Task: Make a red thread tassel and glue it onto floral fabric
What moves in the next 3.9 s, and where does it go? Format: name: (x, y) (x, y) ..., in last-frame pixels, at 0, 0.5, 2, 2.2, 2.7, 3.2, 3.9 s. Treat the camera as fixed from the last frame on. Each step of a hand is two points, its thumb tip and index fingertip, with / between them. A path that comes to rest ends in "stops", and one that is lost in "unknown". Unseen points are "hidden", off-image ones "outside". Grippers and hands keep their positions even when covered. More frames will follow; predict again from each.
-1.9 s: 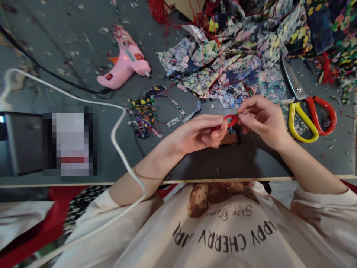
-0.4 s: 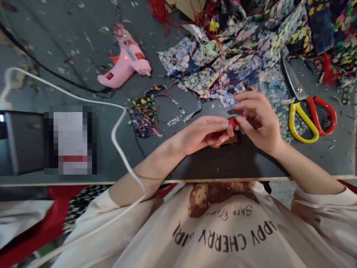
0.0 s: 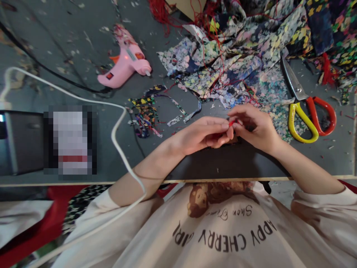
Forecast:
left hand: (237, 126)/(228, 139) (239, 131)/(230, 144) (229, 123)/(220, 130) (230, 124)/(221, 133) (234, 128)/(225, 137) (229, 125)/(220, 132) (230, 124)/(220, 132)
right hand: (232, 126)/(226, 118) (237, 128)/(226, 130) (238, 114)/(237, 113) (236, 119)/(235, 110) (231, 124)/(227, 122) (234, 123)/(235, 122) (248, 96)/(252, 101)

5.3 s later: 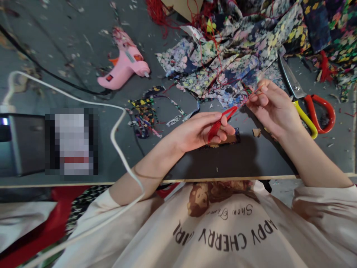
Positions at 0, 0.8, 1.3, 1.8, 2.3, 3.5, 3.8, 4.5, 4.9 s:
red thread bundle: (221, 121) (229, 116) (228, 114) (227, 114) (225, 112) (233, 110) (223, 122) (224, 123) (227, 122)
left hand: (224, 115)/(224, 124) (223, 115)/(225, 124) (224, 114)/(216, 124) (221, 115)/(213, 125) (220, 114)/(212, 124) (205, 104)/(208, 93) (234, 124)/(234, 119) (228, 125)/(226, 128) (228, 124)/(224, 129)
right hand: (258, 81)/(262, 91) (266, 80)/(264, 90) (267, 79)/(265, 89) (243, 108)/(236, 104) (241, 110)/(233, 113) (243, 112)/(238, 119) (228, 128)/(227, 134) (230, 122)/(231, 130) (231, 122)/(233, 131)

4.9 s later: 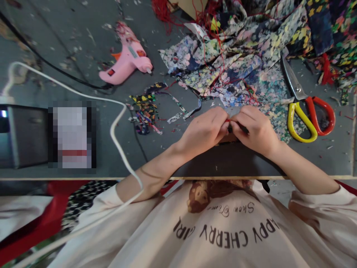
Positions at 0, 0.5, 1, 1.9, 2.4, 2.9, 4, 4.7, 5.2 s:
red thread bundle: (228, 121) (227, 125) (233, 123) (222, 124) (223, 124) (223, 124) (217, 118) (219, 119) (222, 127)
left hand: (229, 123)/(224, 128) (227, 123)/(224, 128) (234, 124)/(229, 133) (229, 130)/(240, 107) (226, 124)/(233, 125) (228, 123)/(227, 129) (222, 115)/(222, 119) (227, 117)/(223, 125) (233, 131)/(223, 138)
right hand: (232, 121)/(233, 130) (235, 120)/(232, 124) (237, 119)/(239, 129) (235, 134)/(239, 142) (232, 132)/(235, 140) (235, 122)/(238, 130) (228, 121)/(228, 121) (239, 119)/(238, 123) (230, 122)/(232, 124)

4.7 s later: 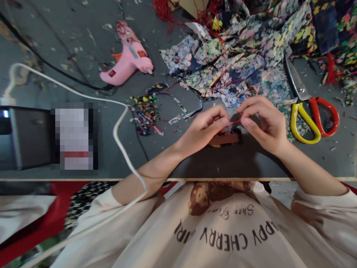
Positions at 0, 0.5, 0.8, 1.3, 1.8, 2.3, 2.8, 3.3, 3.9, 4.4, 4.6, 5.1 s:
red thread bundle: (221, 121) (224, 129) (225, 127) (224, 123) (228, 128) (229, 129) (227, 127) (224, 126) (225, 125) (223, 119) stops
left hand: (229, 119)/(225, 126) (235, 132)/(225, 139) (227, 128)/(223, 133) (227, 121)/(223, 128) (232, 123)/(227, 128) (240, 123)/(229, 125) (235, 120)/(229, 122) (236, 123)/(233, 125) (235, 120)/(230, 122) (226, 109)/(219, 113) stops
right hand: (241, 120)/(241, 125) (233, 124)/(234, 126) (240, 118)/(238, 114) (226, 135)/(227, 138) (234, 124)/(233, 128) (233, 126)/(234, 132) (230, 123)/(230, 125) (235, 125)/(239, 127) (234, 121)/(237, 131) (238, 117)/(242, 128) (246, 109)/(249, 122) (247, 117)/(248, 126)

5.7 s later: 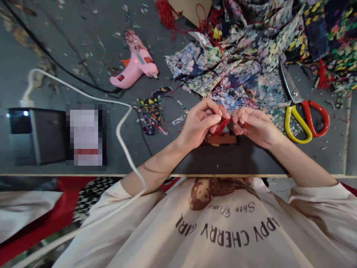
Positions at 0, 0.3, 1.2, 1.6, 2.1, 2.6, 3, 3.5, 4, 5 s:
red thread bundle: (223, 125) (225, 123) (229, 119) (230, 119) (231, 119) (229, 118) (230, 119) (229, 119) (229, 122) (220, 128)
left hand: (225, 115)/(216, 116) (228, 117)/(220, 110) (220, 118)/(222, 113) (222, 119)/(226, 115) (221, 120)/(226, 117) (221, 113)/(222, 102) (222, 115)/(223, 105) (223, 118)/(223, 112) (203, 111)/(213, 113) (233, 131)/(227, 134)
right hand: (241, 115)/(242, 124) (243, 114)/(246, 122) (246, 108)/(249, 115) (249, 105)/(253, 115) (251, 105)/(255, 114) (254, 104)/(257, 114) (237, 118)/(236, 120) (233, 121)/(232, 122) (235, 121)/(233, 122) (231, 131)/(229, 131)

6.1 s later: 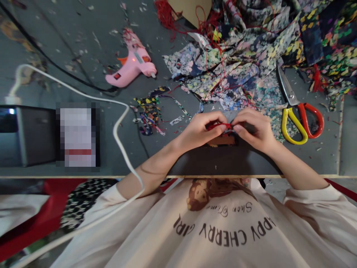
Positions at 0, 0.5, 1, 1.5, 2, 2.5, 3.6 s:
left hand: (229, 126)/(223, 131) (232, 127)/(227, 128) (235, 131)/(228, 129) (228, 125)/(232, 124) stops

